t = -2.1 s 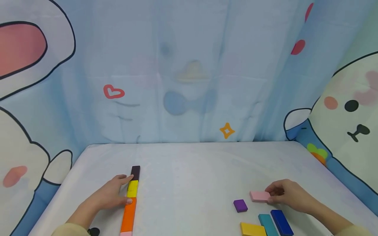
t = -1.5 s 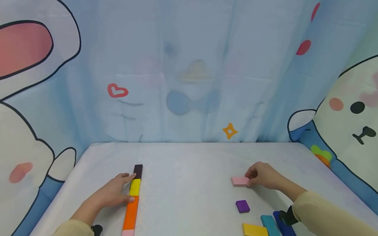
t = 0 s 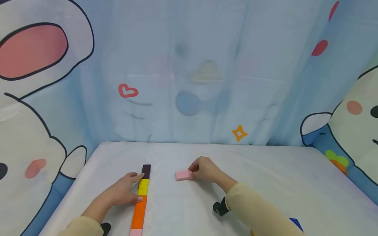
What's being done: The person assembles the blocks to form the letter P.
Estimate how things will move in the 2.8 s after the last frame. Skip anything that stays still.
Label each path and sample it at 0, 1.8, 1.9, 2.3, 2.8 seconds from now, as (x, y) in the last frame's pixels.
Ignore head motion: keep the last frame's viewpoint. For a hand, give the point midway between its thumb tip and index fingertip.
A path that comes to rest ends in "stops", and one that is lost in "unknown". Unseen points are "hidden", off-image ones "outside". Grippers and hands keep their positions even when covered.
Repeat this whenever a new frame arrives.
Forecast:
pink rectangular block: (184, 175) (159, 170) (159, 170) (159, 170) hidden
right hand: (200, 173) (176, 166) stops

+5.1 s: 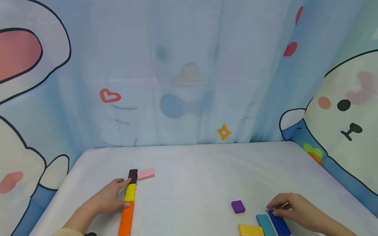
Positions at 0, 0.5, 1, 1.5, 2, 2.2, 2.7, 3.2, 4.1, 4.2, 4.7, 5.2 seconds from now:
dark blue rectangular block: (279, 222) (282, 222) (281, 218) (262, 198) (231, 182) (218, 180) (197, 177) (180, 175) (165, 173) stops
right hand: (276, 207) (289, 211) (295, 214) (275, 194) (246, 179) (234, 177) (213, 175) (196, 173) (182, 170) (182, 170) stops

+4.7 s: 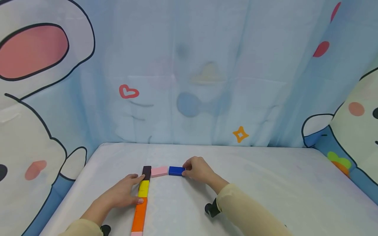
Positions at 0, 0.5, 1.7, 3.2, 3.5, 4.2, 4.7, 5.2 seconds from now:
right hand: (193, 169) (192, 169) (193, 169) (222, 181) (239, 188) (287, 220) (296, 233) (294, 231)

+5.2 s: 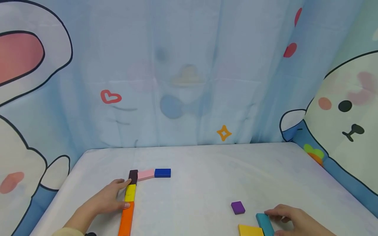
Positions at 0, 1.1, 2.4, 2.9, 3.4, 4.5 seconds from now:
teal rectangular block: (265, 225) (226, 185) (184, 180) (178, 179) stops
right hand: (274, 220) (237, 182) (196, 177) (190, 175) stops

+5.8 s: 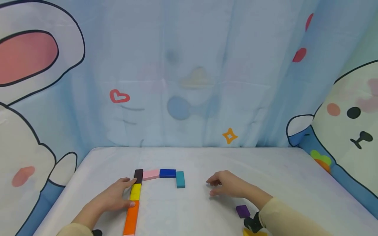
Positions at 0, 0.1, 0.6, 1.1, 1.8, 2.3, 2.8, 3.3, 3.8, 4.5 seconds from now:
purple square block: (243, 211) (243, 211) (243, 211) (242, 211) (233, 205) (215, 196) (197, 192) (181, 194) (170, 195) (156, 195)
right hand: (218, 188) (222, 190) (246, 201) (253, 206) (244, 201) (227, 194) (210, 190) (194, 192) (183, 192) (169, 192)

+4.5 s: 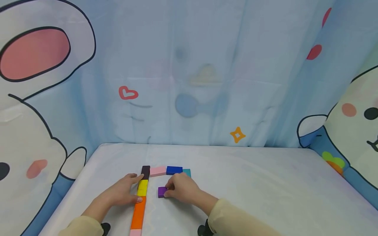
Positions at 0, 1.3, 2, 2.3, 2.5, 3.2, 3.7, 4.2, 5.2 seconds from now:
purple square block: (162, 192) (151, 195) stops
right hand: (176, 190) (165, 193) (164, 193) (165, 193) (165, 193) (182, 194) (209, 202) (240, 212) outside

